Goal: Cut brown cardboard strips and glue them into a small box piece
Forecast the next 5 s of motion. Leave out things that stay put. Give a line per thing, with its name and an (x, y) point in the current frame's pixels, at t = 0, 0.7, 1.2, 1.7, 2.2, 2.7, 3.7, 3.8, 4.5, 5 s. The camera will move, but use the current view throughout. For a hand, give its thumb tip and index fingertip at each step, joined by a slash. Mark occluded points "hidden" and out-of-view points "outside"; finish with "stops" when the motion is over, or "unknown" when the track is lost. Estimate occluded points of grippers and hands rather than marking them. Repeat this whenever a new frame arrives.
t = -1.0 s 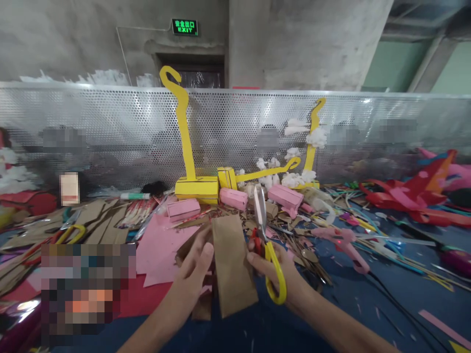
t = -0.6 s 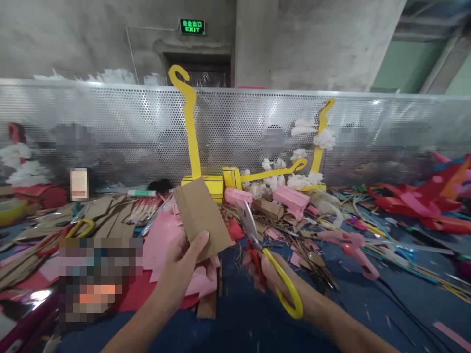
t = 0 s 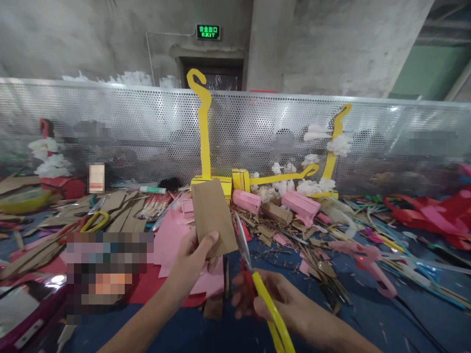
brown cardboard rectangle: (213, 219) (215, 222) (215, 221) (214, 222) (215, 223) (213, 222) (223, 232) (220, 229) (215, 227) (212, 225)
scissors with yellow and red handles: (252, 275) (249, 278) (248, 276) (251, 271) (247, 277) (245, 276) (253, 266) (255, 264) (250, 269) (251, 270)
left hand: (218, 230)/(213, 243) (228, 237)/(220, 255) (225, 236)/(217, 256) (225, 235)/(217, 258) (224, 236)/(216, 258) (222, 235)/(217, 254) (234, 244)/(228, 268) (231, 241)/(224, 264) (228, 237)/(221, 263) (225, 235)/(216, 264)
right hand: (256, 305)/(236, 288) (247, 316)/(235, 302) (245, 312)/(237, 300) (259, 313)/(236, 300) (252, 299)/(233, 305) (246, 297)/(237, 310) (251, 289)/(238, 283) (257, 291)/(240, 285) (253, 293)/(237, 296) (259, 304)/(240, 302)

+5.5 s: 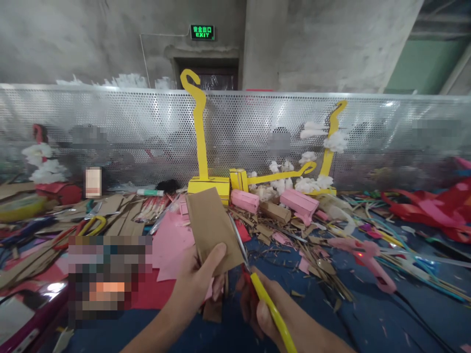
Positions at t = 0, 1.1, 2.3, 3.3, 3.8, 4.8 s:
brown cardboard rectangle: (214, 230) (213, 232) (221, 239) (225, 243) (225, 240) (217, 231)
scissors with yellow and red handles: (252, 275) (252, 278) (257, 280) (260, 281) (259, 277) (263, 261)
left hand: (228, 241)/(222, 271) (228, 244)/(221, 280) (234, 255)/(233, 278) (238, 260)/(236, 278) (237, 255)/(234, 278) (232, 249)/(229, 243)
right hand: (257, 304)/(241, 299) (242, 290)/(244, 298) (245, 290)/(244, 304) (247, 285)/(240, 300) (244, 282)/(241, 297) (246, 281)/(255, 272)

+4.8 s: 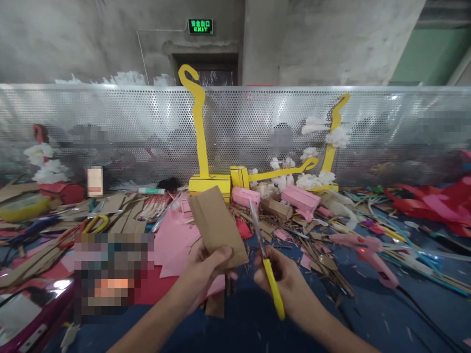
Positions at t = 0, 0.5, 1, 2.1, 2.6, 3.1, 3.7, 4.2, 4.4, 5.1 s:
brown cardboard rectangle: (218, 228) (216, 230) (234, 241) (228, 241) (214, 233) (214, 237) (215, 237) (213, 237) (220, 246) (217, 244)
scissors with yellow and red handles: (265, 258) (263, 260) (273, 245) (267, 258) (251, 270) (247, 278) (245, 280) (245, 279) (252, 281) (248, 279)
left hand: (233, 246)/(231, 240) (227, 235)/(227, 232) (221, 255)/(232, 223) (239, 250)/(236, 246) (220, 237)/(221, 233) (222, 237)/(221, 236) (220, 238)/(220, 235) (221, 241)/(221, 238) (228, 247)/(227, 246) (223, 238)/(225, 242)
right hand: (248, 278)/(257, 269) (250, 276)/(254, 254) (261, 255)/(261, 239) (254, 272)/(252, 267) (259, 306)/(241, 298) (250, 315)/(234, 301) (246, 322)/(239, 310) (248, 324)/(234, 306) (254, 334)/(231, 297) (256, 323)/(232, 312)

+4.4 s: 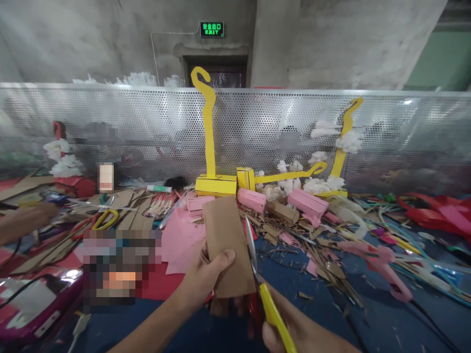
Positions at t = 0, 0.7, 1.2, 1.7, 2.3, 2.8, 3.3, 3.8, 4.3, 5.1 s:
brown cardboard rectangle: (227, 246) (225, 244) (223, 243) (224, 242) (224, 243) (223, 243) (223, 243) (229, 250) (230, 251) (237, 242)
scissors with yellow and red handles: (260, 283) (256, 281) (257, 288) (257, 284) (258, 278) (253, 284) (253, 282) (256, 275) (256, 279) (278, 253)
left hand: (236, 248)/(234, 247) (231, 238)/(232, 243) (230, 239)/(232, 242) (231, 236)/(233, 243) (230, 236)/(232, 243) (230, 237)/(233, 245) (228, 236)/(231, 243) (237, 244)/(236, 249) (237, 244)/(236, 247) unknown
right hand: (262, 336)/(237, 297) (265, 325)/(239, 313) (260, 314)/(240, 328) (254, 314)/(241, 322) (263, 304)/(243, 315) (258, 316)/(243, 312) (253, 310)/(241, 306) (259, 297)/(244, 320) (256, 305)/(243, 316) (269, 264)/(268, 241)

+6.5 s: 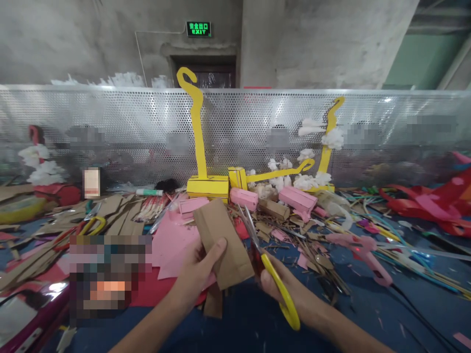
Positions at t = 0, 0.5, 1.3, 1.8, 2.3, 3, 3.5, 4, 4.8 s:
brown cardboard rectangle: (222, 242) (218, 243) (217, 243) (223, 246) (223, 246) (215, 245) (231, 236) (223, 238) (214, 233)
scissors with yellow and red handles: (262, 256) (249, 269) (247, 271) (251, 268) (250, 267) (268, 241) (279, 248) (279, 248) (264, 252)
left hand: (229, 239)/(229, 236) (220, 233)/(224, 235) (219, 232)/(222, 237) (225, 237)/(228, 240) (228, 238)/(230, 242) (220, 238)/(228, 232) (230, 255)/(238, 255) (236, 250)/(240, 245) (221, 235)/(224, 226)
right hand: (259, 274)/(255, 273) (248, 288)/(243, 296) (245, 288)/(240, 299) (256, 293)/(243, 302) (248, 285)/(245, 301) (262, 262)/(266, 232) (259, 252)/(263, 246) (257, 256)/(260, 257) (253, 274)/(258, 251)

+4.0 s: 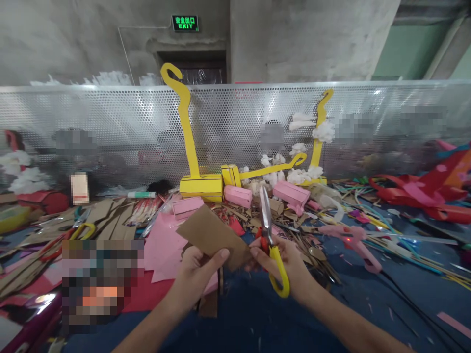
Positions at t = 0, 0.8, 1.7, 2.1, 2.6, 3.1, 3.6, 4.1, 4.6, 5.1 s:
brown cardboard rectangle: (214, 237) (204, 234) (204, 234) (204, 233) (211, 242) (208, 240) (207, 241) (215, 245) (214, 246) (217, 250)
scissors with yellow and red handles: (270, 244) (256, 249) (248, 264) (248, 260) (251, 266) (250, 264) (251, 268) (252, 266) (251, 269) (253, 266)
left hand: (227, 249)/(232, 243) (211, 235)/(215, 225) (207, 236)/(212, 221) (209, 238)/(215, 226) (219, 248)/(223, 236) (215, 243)/(218, 232) (214, 245)/(219, 228) (223, 255)/(227, 239) (222, 254)/(227, 241) (229, 262)/(231, 248)
right hand: (248, 254)/(252, 254) (246, 271)/(251, 248) (243, 285)/(260, 276) (241, 284)/(252, 266) (240, 285)/(257, 273) (243, 286)/(254, 267) (240, 291)/(259, 279) (238, 292)/(250, 267) (235, 293)/(255, 279) (238, 288)/(259, 271)

